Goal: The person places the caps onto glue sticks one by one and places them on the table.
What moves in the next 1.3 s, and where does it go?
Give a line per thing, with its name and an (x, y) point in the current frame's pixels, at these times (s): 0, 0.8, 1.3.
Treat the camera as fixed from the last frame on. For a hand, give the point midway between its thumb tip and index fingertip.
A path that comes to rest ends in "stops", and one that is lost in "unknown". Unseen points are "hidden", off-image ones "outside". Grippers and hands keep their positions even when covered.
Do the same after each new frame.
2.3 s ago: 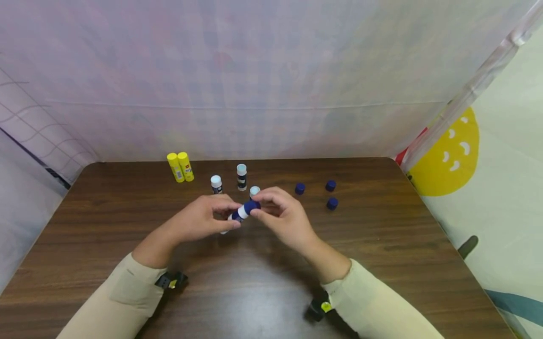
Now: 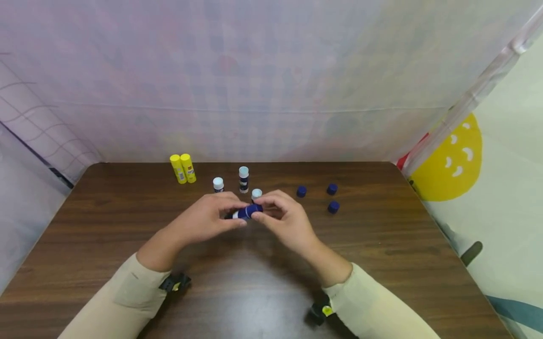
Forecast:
blue glue stick: (239, 215) (243, 189) (228, 175)
dark blue cap: (254, 210) (255, 183) (234, 164)
left hand: (257, 215) (258, 188) (242, 173)
right hand: (262, 209) (275, 194) (283, 189)

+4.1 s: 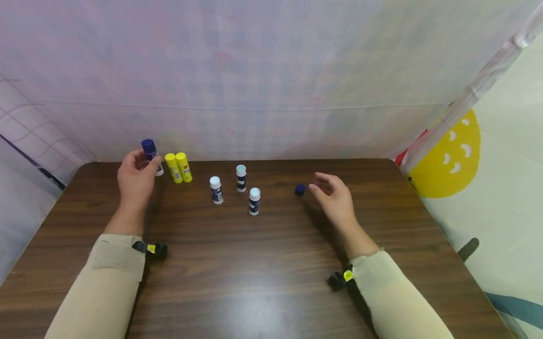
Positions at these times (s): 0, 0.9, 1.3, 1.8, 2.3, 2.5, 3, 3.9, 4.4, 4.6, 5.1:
blue glue stick: (154, 163) (159, 169) (162, 171) (164, 173) stops
dark blue cap: (148, 146) (154, 156) (157, 157) (159, 160) stops
left hand: (165, 155) (168, 162) (170, 164) (174, 166) (174, 167) (174, 168) (174, 169) (167, 163) (163, 156) (166, 155) (180, 155)
right hand: (319, 181) (333, 191) (334, 195) (335, 198) (334, 200) (334, 201) (334, 202) (333, 199) (333, 197) stops

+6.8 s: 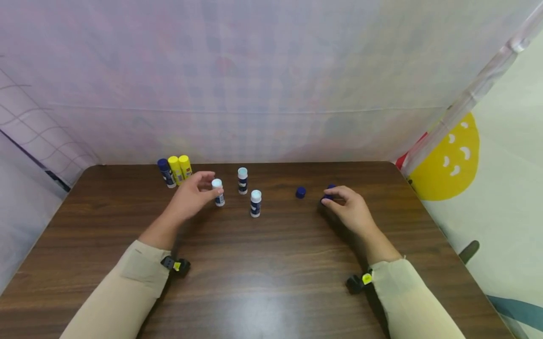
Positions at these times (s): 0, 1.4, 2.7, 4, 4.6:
blue glue stick: (218, 193) (219, 193) (218, 188) (226, 188) (233, 191)
dark blue cap: (327, 198) (326, 198) (310, 192) (289, 185) (287, 182)
left hand: (227, 180) (229, 190) (230, 183) (239, 182) (246, 185)
right hand: (329, 195) (329, 196) (313, 189) (296, 182) (295, 181)

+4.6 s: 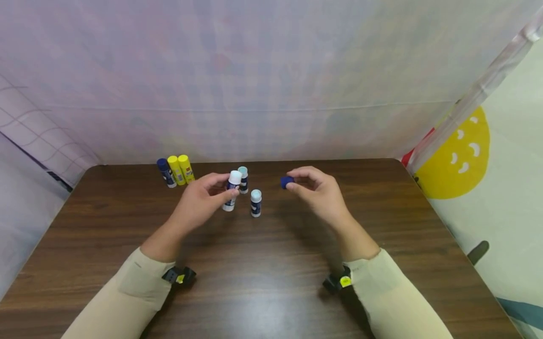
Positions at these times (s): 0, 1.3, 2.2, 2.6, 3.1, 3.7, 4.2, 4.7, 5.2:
blue glue stick: (232, 191) (249, 207) stops
dark blue cap: (288, 182) (270, 192) (266, 197) (266, 199) stops
left hand: (245, 185) (264, 202) (266, 205) stops
right hand: (295, 180) (280, 193) (277, 196) stops

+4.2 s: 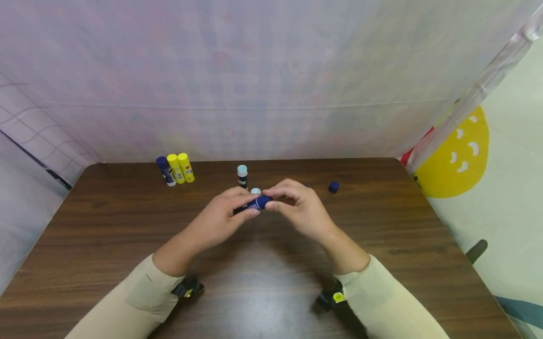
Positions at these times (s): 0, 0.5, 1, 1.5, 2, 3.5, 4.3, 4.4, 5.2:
blue glue stick: (249, 205) (250, 206) (249, 206) (235, 190) (212, 173) (147, 160) (137, 169) (137, 170) (151, 178)
dark blue cap: (264, 202) (264, 202) (263, 200) (246, 179) (217, 158) (141, 144) (129, 155) (129, 156) (143, 166)
left hand: (268, 202) (269, 203) (268, 204) (253, 186) (227, 166) (158, 150) (147, 159) (147, 160) (158, 169)
right hand: (273, 198) (273, 198) (274, 196) (285, 185) (298, 176) (308, 181) (329, 175) (331, 175) (337, 177)

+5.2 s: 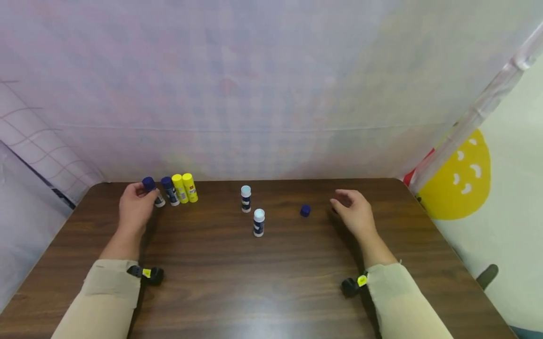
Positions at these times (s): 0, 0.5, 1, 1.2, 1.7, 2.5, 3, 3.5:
left hand: (163, 186) (169, 188) (169, 187) (169, 187) (167, 184) (163, 176) (168, 172) (184, 172)

